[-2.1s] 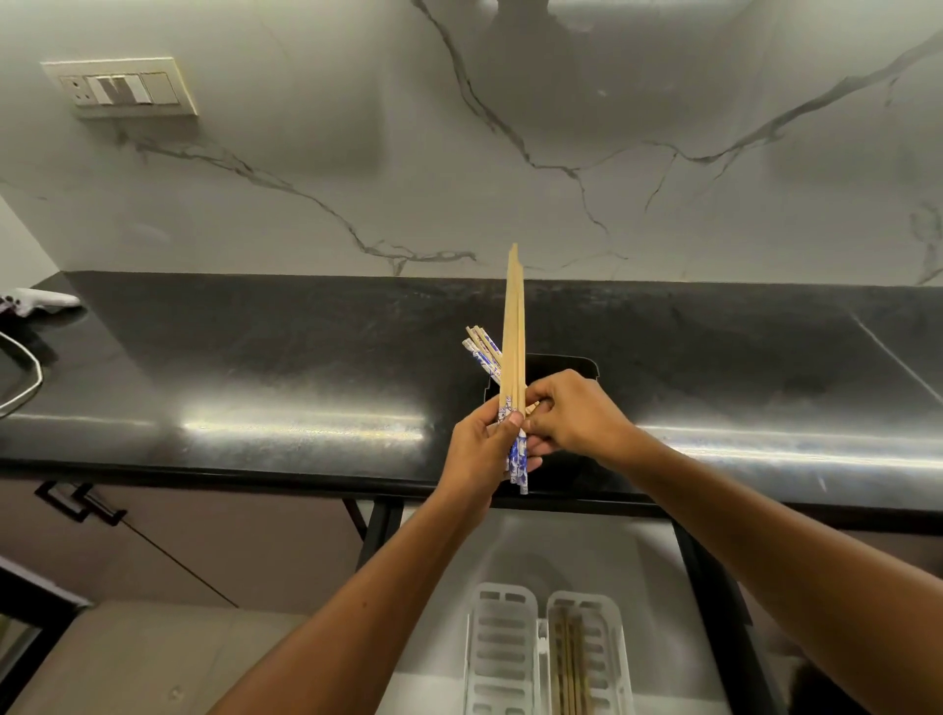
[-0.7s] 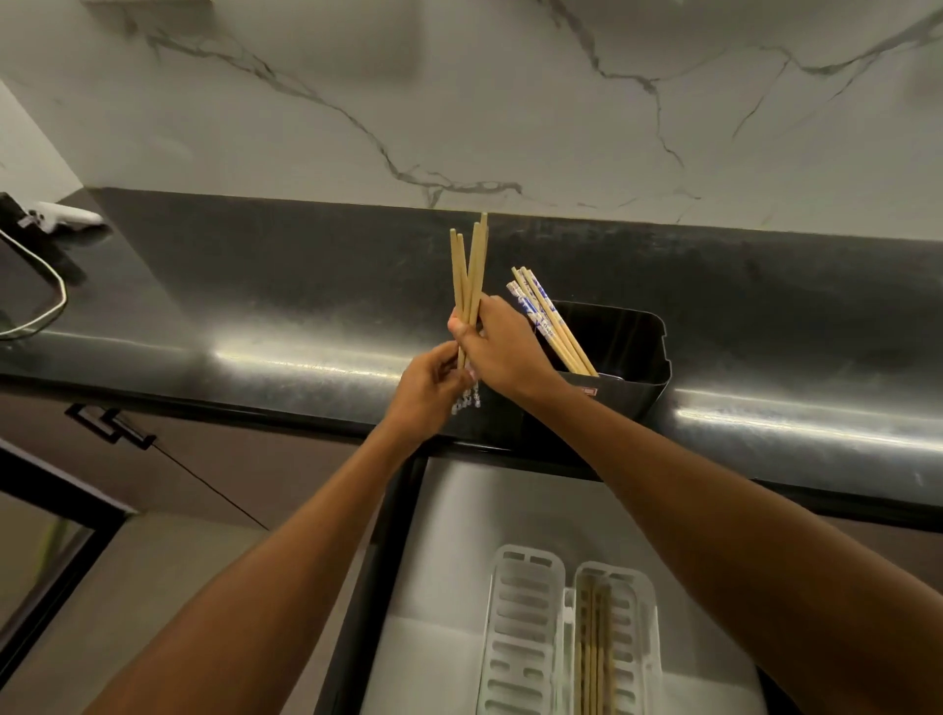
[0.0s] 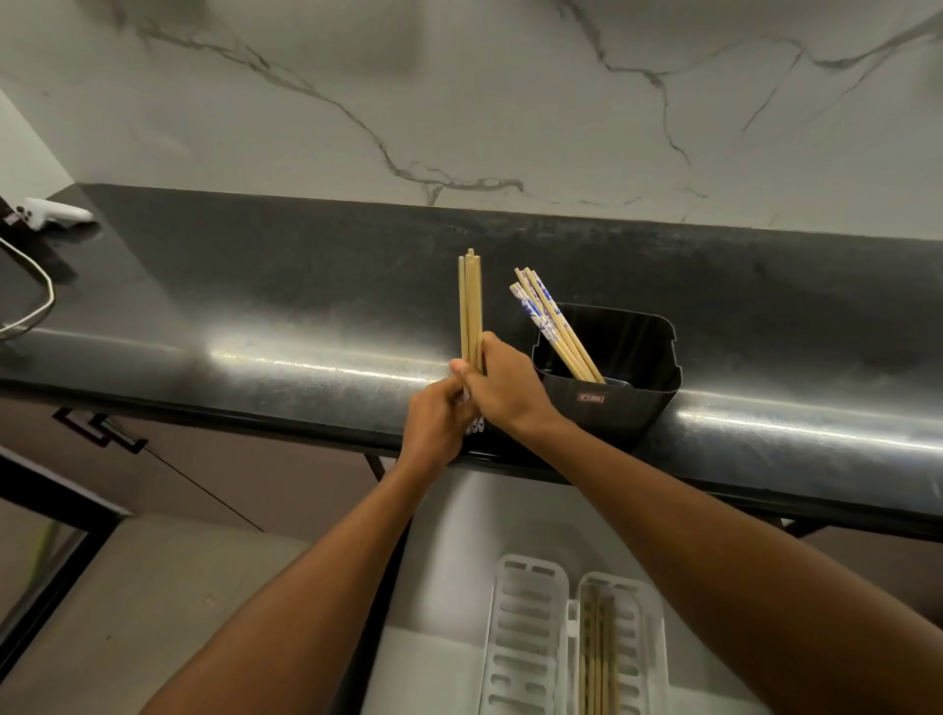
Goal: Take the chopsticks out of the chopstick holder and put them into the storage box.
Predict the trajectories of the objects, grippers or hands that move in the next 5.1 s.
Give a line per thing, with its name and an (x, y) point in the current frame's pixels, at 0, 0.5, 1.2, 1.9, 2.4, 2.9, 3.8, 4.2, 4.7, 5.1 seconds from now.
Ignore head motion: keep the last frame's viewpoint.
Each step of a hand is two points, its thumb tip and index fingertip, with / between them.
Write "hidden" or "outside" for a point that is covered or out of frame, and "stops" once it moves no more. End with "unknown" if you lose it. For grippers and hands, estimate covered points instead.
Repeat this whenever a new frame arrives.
bunch of wooden chopsticks with blue-patterned ends: (471, 343) (483, 343) (517, 597) (527, 688) (527, 696) (520, 623) stops
bunch of wooden chopsticks with blue-patterned ends: hidden hidden hidden hidden hidden hidden (558, 329) (579, 323) (617, 259) (553, 296)
left hand: (476, 398)/(479, 404) (479, 401)/(486, 401) (511, 682)/(512, 693) outside/(524, 710) outside (524, 598)/(538, 604) (518, 375)/(542, 364) (509, 374)/(515, 346) (497, 352)/(508, 326) (551, 340)/(586, 327)
right hand: (455, 355)/(469, 357) (465, 357)/(477, 364) (497, 598)/(506, 614) (513, 707)/outside (513, 714)/outside (564, 548)/(557, 564) (564, 368)/(572, 351) (572, 351)/(575, 335) (600, 254)/(603, 256) (537, 277)/(528, 283)

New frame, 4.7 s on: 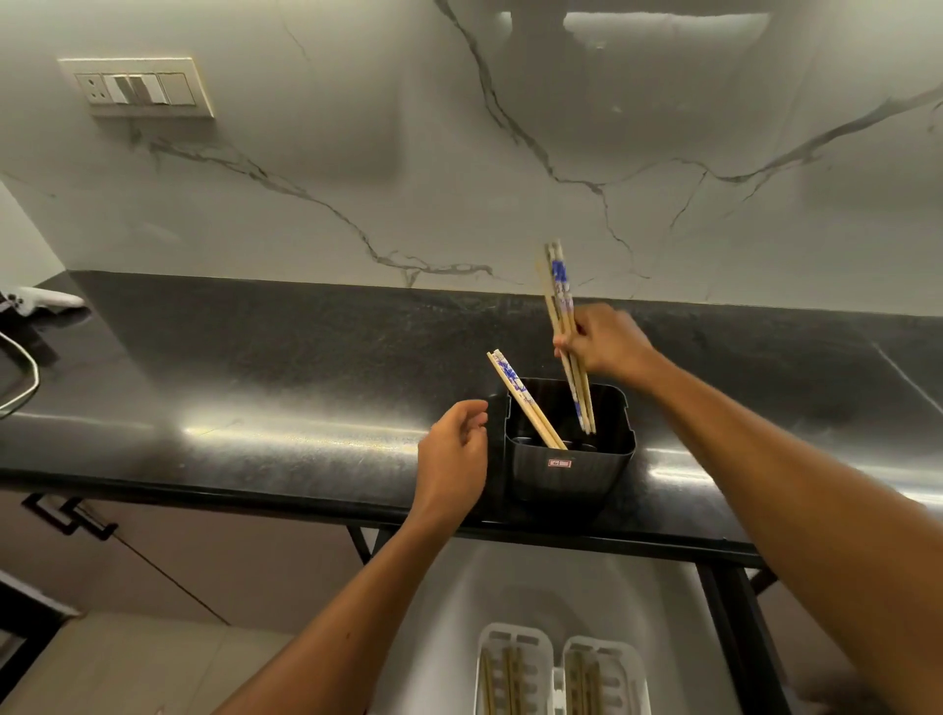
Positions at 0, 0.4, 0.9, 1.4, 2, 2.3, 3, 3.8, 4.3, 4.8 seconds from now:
bunch of wooden chopsticks with blue-patterned ends: (570, 339) (517, 375) (505, 455) (454, 453) (465, 434) (484, 435) (495, 444) (451, 423) (452, 408) (473, 411)
left hand: (473, 422)/(482, 399) (517, 411)/(545, 400) (516, 498)/(536, 502) (472, 485)/(491, 485) (482, 462)/(507, 461) (498, 473)/(513, 466) (506, 497)/(517, 486) (474, 463)/(488, 459) (473, 454)/(483, 441) (476, 470)/(488, 464)
right hand: (556, 336)/(559, 337) (503, 359)/(496, 364) (493, 423)/(492, 428) (546, 301)/(519, 301) (497, 446)/(505, 427) (497, 452)/(501, 455) (503, 350)/(506, 351) (560, 350)/(568, 351) (492, 489)/(485, 474) (475, 419)/(488, 396)

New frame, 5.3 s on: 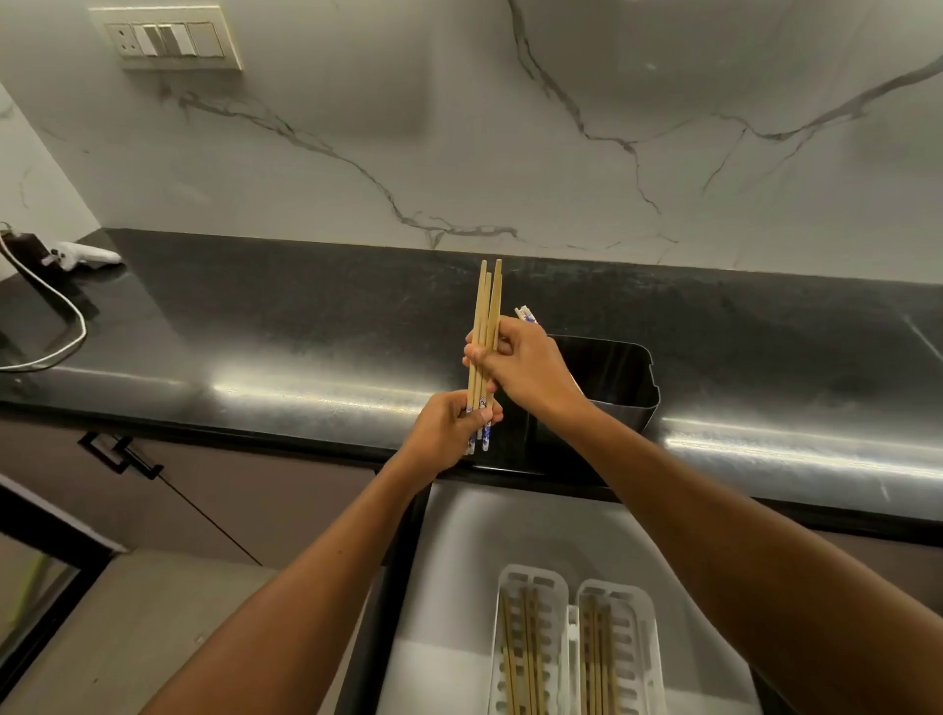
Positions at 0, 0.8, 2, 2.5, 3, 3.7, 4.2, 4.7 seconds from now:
bunch of wooden chopsticks with blue-patterned ends: (483, 357) (489, 375) (484, 374) (489, 428) (531, 651) (531, 708) (538, 707) hidden
bunch of wooden chopsticks with blue-patterned ends: (530, 321) (530, 321) (530, 321) (530, 321) (530, 321) (530, 321) (530, 321) (559, 355)
left hand: (489, 408)/(503, 410) (484, 416)/(492, 414) (485, 417)/(490, 426) (487, 499)/(500, 498) (533, 706)/(539, 711) outside (523, 706)/(523, 710) (505, 430)/(522, 441)
right hand: (472, 341)/(472, 338) (482, 361)/(480, 366) (475, 371)/(475, 379) (477, 427)/(476, 442) (518, 618)/(523, 638) (538, 703)/(536, 710) (548, 650)/(542, 671) (587, 365)/(577, 372)

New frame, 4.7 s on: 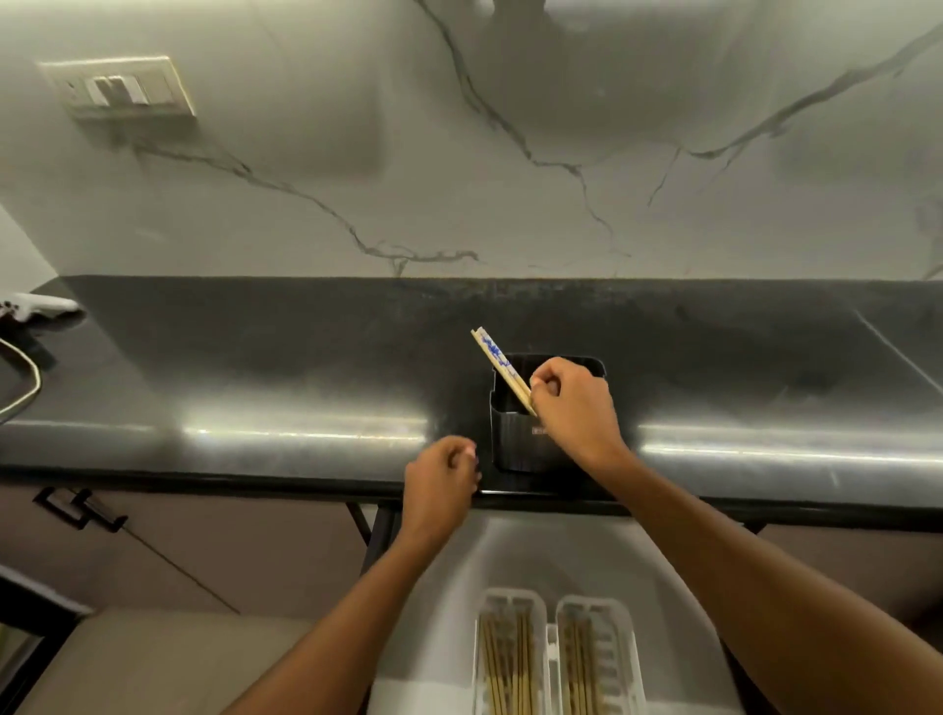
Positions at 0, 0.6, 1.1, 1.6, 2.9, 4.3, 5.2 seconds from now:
bunch of wooden chopsticks with blue-patterned ends: (508, 374) (509, 375) (509, 366) (524, 289) (476, 350) (499, 349) (478, 360)
left hand: (467, 452)/(484, 461) (472, 359)/(482, 352) (455, 364)/(466, 357) (508, 328)/(528, 329) (494, 379)/(504, 376) (506, 384)/(516, 378) (489, 392)/(501, 391)
right hand: (540, 382)/(531, 389) (514, 402)/(520, 393) (521, 391)/(517, 388) (512, 280)/(515, 289) (558, 288)/(549, 304) (507, 297)/(503, 295) (566, 178)/(544, 188)

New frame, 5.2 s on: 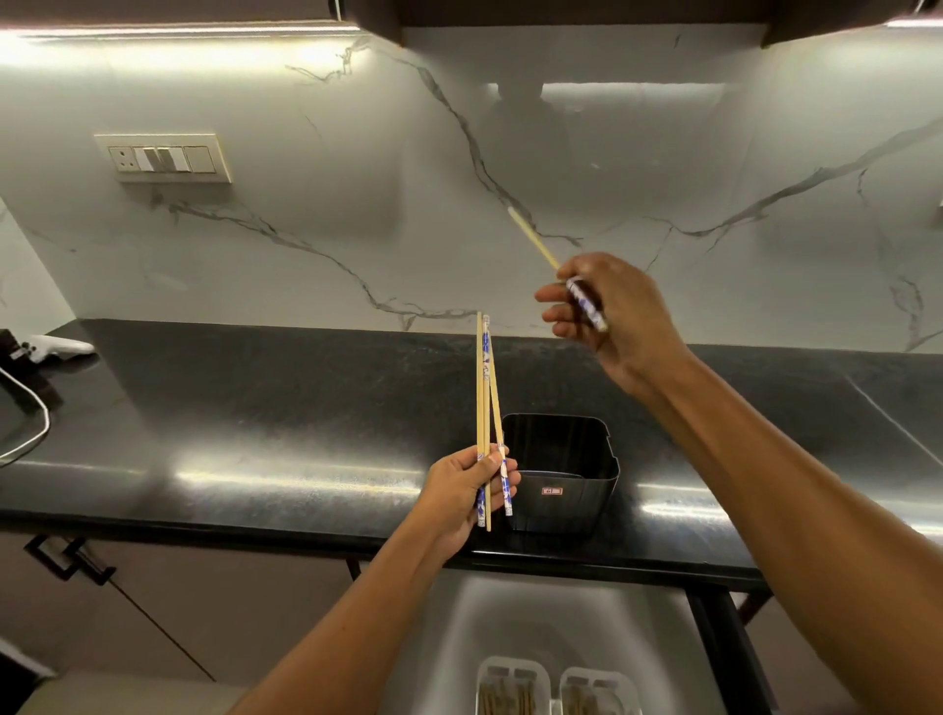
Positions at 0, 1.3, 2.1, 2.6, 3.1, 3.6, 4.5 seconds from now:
bunch of wooden chopsticks with blue-patterned ends: (488, 420) (503, 421) (514, 420) (511, 424) (468, 404) (479, 408) (508, 410)
left hand: (499, 453)/(510, 452) (508, 457)/(523, 453) (515, 468)/(523, 460) (510, 470)/(520, 464) (485, 439)/(496, 433) (499, 445)/(509, 436) (504, 459)/(517, 448)
right hand: (576, 266)/(557, 274) (510, 444)/(512, 444) (521, 356)/(523, 352) (545, 320)/(544, 331) (557, 395)/(556, 390) (514, 463)/(509, 452) (498, 388)/(498, 379)

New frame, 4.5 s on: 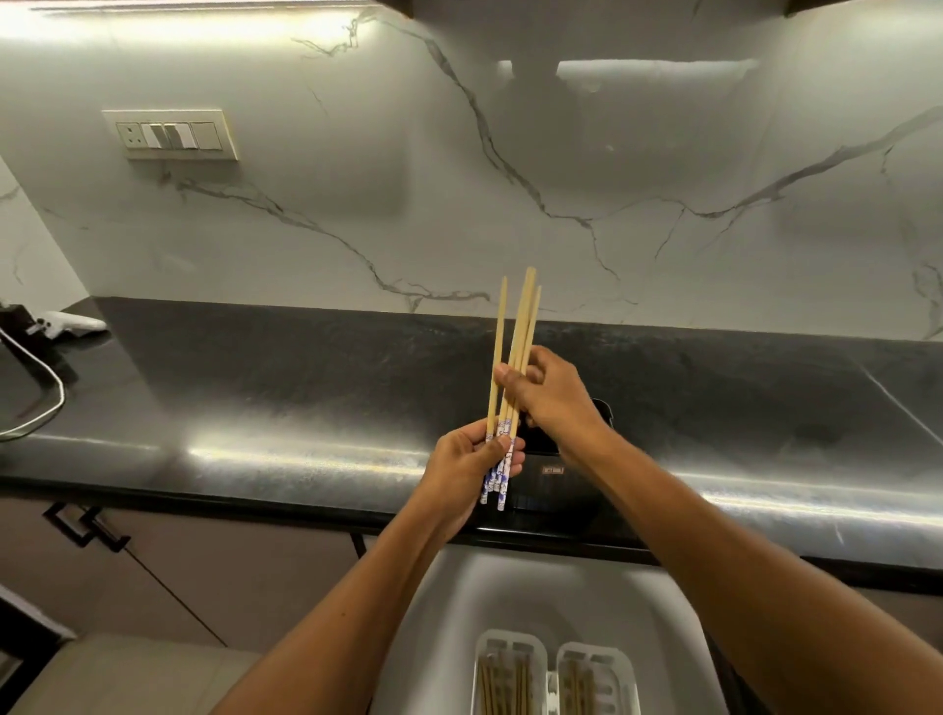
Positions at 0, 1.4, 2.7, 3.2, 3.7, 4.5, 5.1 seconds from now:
bunch of wooden chopsticks with blue-patterned ends: (510, 388) (461, 423) (452, 425) (493, 532) outside outside outside
left hand: (505, 436)/(518, 426) (471, 458)/(469, 468) (461, 488)/(463, 483) (507, 606)/(509, 605) outside outside outside
right hand: (499, 365)/(500, 356) (449, 392)/(452, 417) (434, 414)/(441, 441) (471, 527)/(473, 537) (508, 699)/outside outside outside

